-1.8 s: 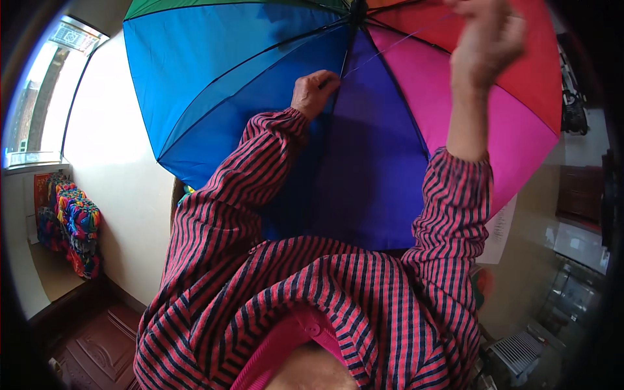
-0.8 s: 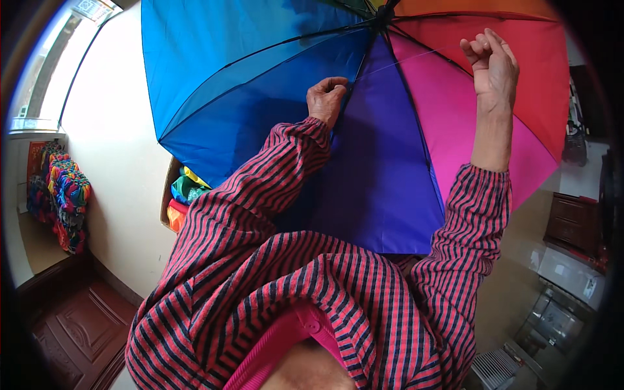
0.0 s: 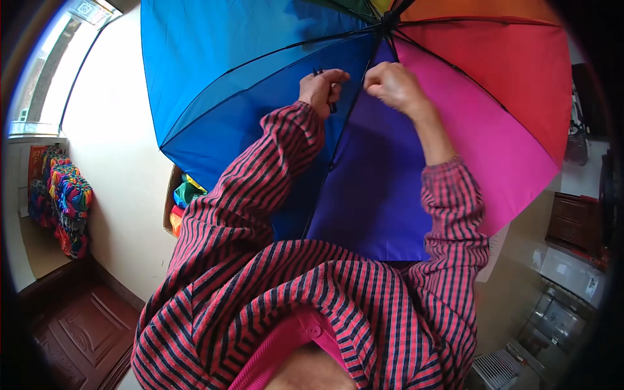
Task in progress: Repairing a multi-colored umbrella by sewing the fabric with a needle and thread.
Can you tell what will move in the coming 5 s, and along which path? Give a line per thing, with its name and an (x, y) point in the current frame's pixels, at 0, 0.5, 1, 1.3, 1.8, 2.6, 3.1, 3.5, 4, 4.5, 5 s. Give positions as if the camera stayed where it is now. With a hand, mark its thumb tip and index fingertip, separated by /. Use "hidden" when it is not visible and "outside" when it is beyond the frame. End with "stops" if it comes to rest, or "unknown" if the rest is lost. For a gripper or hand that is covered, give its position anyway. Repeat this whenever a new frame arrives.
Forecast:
rainbow umbrella: (363, 99) (357, 101) (355, 99) (355, 103) (353, 98) (355, 99) (355, 100) (360, 104) (348, 135) (349, 125) (364, 110)
needle with purple thread: (363, 86) (355, 85) (347, 85) (343, 40) outside (130, 140) (131, 179) (189, 264) (466, 157) (482, 176) (367, 153)
left hand: (344, 74)/(345, 75) (338, 73)/(337, 74) (339, 72)/(339, 73) (340, 85)/(342, 87) (350, 89)/(346, 87) (344, 95)/(338, 90) (344, 90)/(342, 90) (342, 101)/(332, 97) (299, 86)/(294, 77) (332, 152)/(320, 141) (329, 150)/(321, 140)
right hand: (372, 83)/(375, 83) (367, 81)/(361, 79) (353, 84)/(348, 82) (352, 16)/(349, 19) outside (156, 149)/(154, 139) (158, 189)/(156, 178) (219, 260)/(215, 252) (467, 156)/(463, 158) (497, 167)/(496, 161) (375, 153)/(375, 152)

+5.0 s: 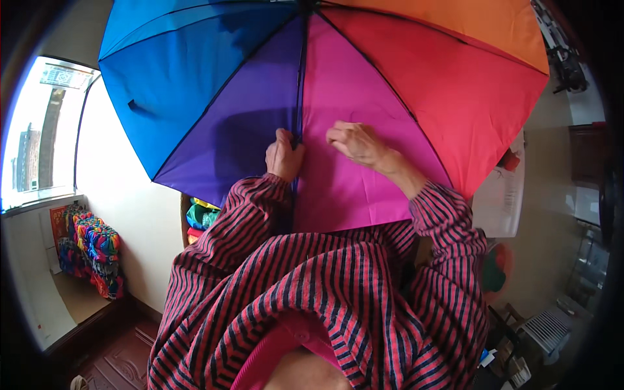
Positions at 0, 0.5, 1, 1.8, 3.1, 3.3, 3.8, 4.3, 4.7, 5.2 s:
rainbow umbrella: (320, 97) (315, 135) (317, 136) (314, 133) stops
needle with purple thread: (328, 139) (317, 127) (307, 144) (304, 139) (312, 134) (305, 143) (302, 140) (305, 144) (305, 140) (361, 109)
left hand: (298, 146)/(287, 139) (304, 149)/(299, 146) (303, 149)/(302, 146) (290, 141)/(293, 145) (304, 149)/(301, 145) (303, 147)/(301, 143) (294, 142)/(297, 143) (289, 142)/(291, 145) (297, 144)/(298, 144) (306, 147)/(303, 144)
right hand: (335, 137)/(337, 136) (323, 127)/(326, 127) (314, 147)/(316, 146) (312, 140)/(315, 136) (319, 134)/(321, 135) (311, 146)/(314, 145) (310, 141)/(312, 139) (314, 141)/(315, 138) (317, 139)/(316, 137) (373, 98)/(374, 102)

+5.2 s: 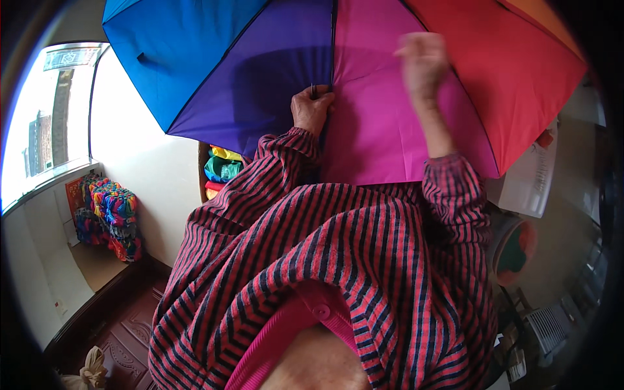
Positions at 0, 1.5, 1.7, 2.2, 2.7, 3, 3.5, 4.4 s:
rainbow umbrella: (341, 76) (348, 66) (345, 67) (350, 80) (360, 77) (361, 73) stops
needle with purple thread: (396, 54) (311, 85) (313, 91) (262, 49) (338, 87) (329, 86) (389, 11) (341, 8)
small black thread snips: (313, 93) (300, 95) (302, 99) (319, 91) (295, 88) (301, 92) (308, 87) (320, 80)
left hand: (333, 93)/(329, 90) (315, 92)/(313, 87) (316, 93)/(314, 91) (331, 90)/(320, 86) (313, 78)/(317, 79) (316, 83)/(317, 84) (323, 95)/(326, 87) (329, 83)/(331, 78)
right hand: (409, 43)/(411, 47) (319, 91)/(321, 86) (325, 94)/(326, 88) (248, 5)/(256, 25) (349, 76)/(349, 74) (337, 79)/(334, 81) outside outside

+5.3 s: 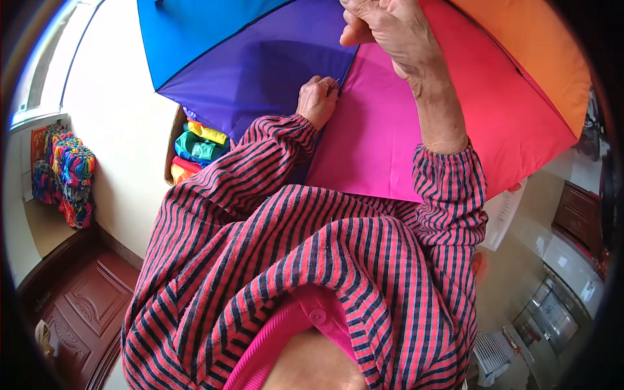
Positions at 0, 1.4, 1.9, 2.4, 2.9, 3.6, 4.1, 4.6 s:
rainbow umbrella: (366, 83) (359, 71) (367, 56) stops
needle with purple thread: (344, 24) (364, 52) (385, 30) (363, 27) (367, 25) (391, 34) (391, 23) (367, 29)
small black thread snips: (331, 86) (312, 86) (330, 22) (329, 28) (333, 19) stops
left hand: (336, 88)/(333, 86) (329, 78)/(328, 75) (346, 21)/(349, 19) (347, 21)/(348, 21) (347, 20)/(348, 26) (352, 22)/(351, 26) stops
right hand: outside (389, 53)/(377, 50) (386, 32)/(389, 33) (371, 31)/(370, 33) (375, 25)/(375, 27) (404, 24)/(400, 25) (399, 24)/(402, 26) (379, 33)/(379, 36)

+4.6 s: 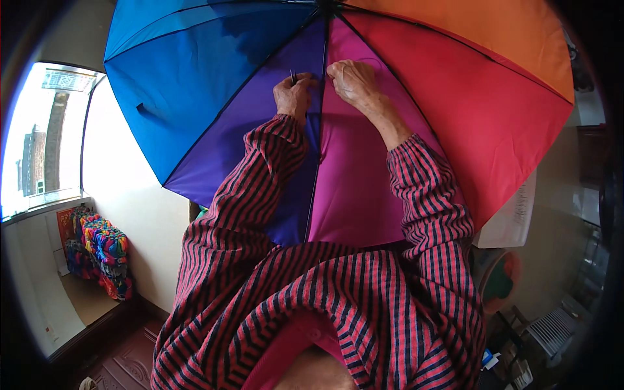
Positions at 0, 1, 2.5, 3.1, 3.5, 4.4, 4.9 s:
needle with purple thread: (326, 75) (324, 77) (341, 69) (329, 72) (317, 65) (305, 68) (325, 77)
small black thread snips: (294, 81) (296, 79) (312, 82) (307, 82) (300, 89) (312, 92) (297, 88)
left hand: (309, 77)/(312, 76) (308, 75)/(312, 77) (325, 82)/(321, 77) (321, 83)/(314, 74) (315, 87)/(305, 77) (330, 87)/(319, 68) (309, 67)/(312, 69)
right hand: (338, 75)/(339, 78) (330, 79)/(337, 71) (340, 67)/(344, 70) (330, 71)/(333, 72) (321, 66)/(327, 67) (310, 18)/(311, 28) (331, 70)/(336, 70)

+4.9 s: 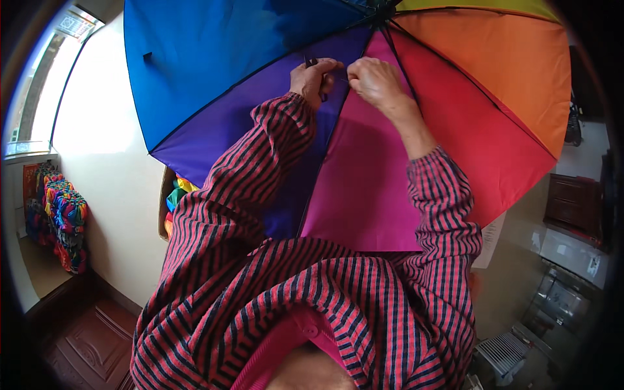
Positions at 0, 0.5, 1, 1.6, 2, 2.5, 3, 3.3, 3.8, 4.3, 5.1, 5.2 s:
rainbow umbrella: (351, 99) (353, 98) (354, 95) (354, 98) (354, 100) (350, 100) (350, 100) (363, 107) (350, 104) (354, 105) (355, 132) (350, 131)
needle with purple thread: (347, 76) (392, 46) (388, 49) (369, 64) (359, 72) (350, 80) (326, 14) (245, 45) (190, 85) (192, 92) (472, 129) (475, 143)
small black thread snips: (316, 79) (323, 74) (342, 90) (320, 67) (333, 71) (326, 87) (336, 77) (344, 86) hidden hidden hidden hidden
left hand: (334, 62)/(336, 65) (340, 75)/(341, 76) (346, 90)/(348, 78) (345, 63)/(346, 63) (352, 73)/(351, 69) (338, 67)/(340, 70) (346, 76)/(344, 78) (349, 85)/(340, 82) (350, 91)/(341, 89) (354, 86)/(351, 88) (310, 113)/(306, 107) (290, 88)/(287, 83)
right hand: (355, 71)/(359, 72) (413, 28)/(409, 29) (405, 13)/(400, 20) (370, 42)/(366, 45) (422, 24)/(420, 28) (360, 65)/(357, 67) outside/(340, 5) (234, 63)/(239, 62) (206, 99)/(208, 93) (211, 109)/(210, 101) (472, 126)/(472, 125) (476, 139)/(476, 137)

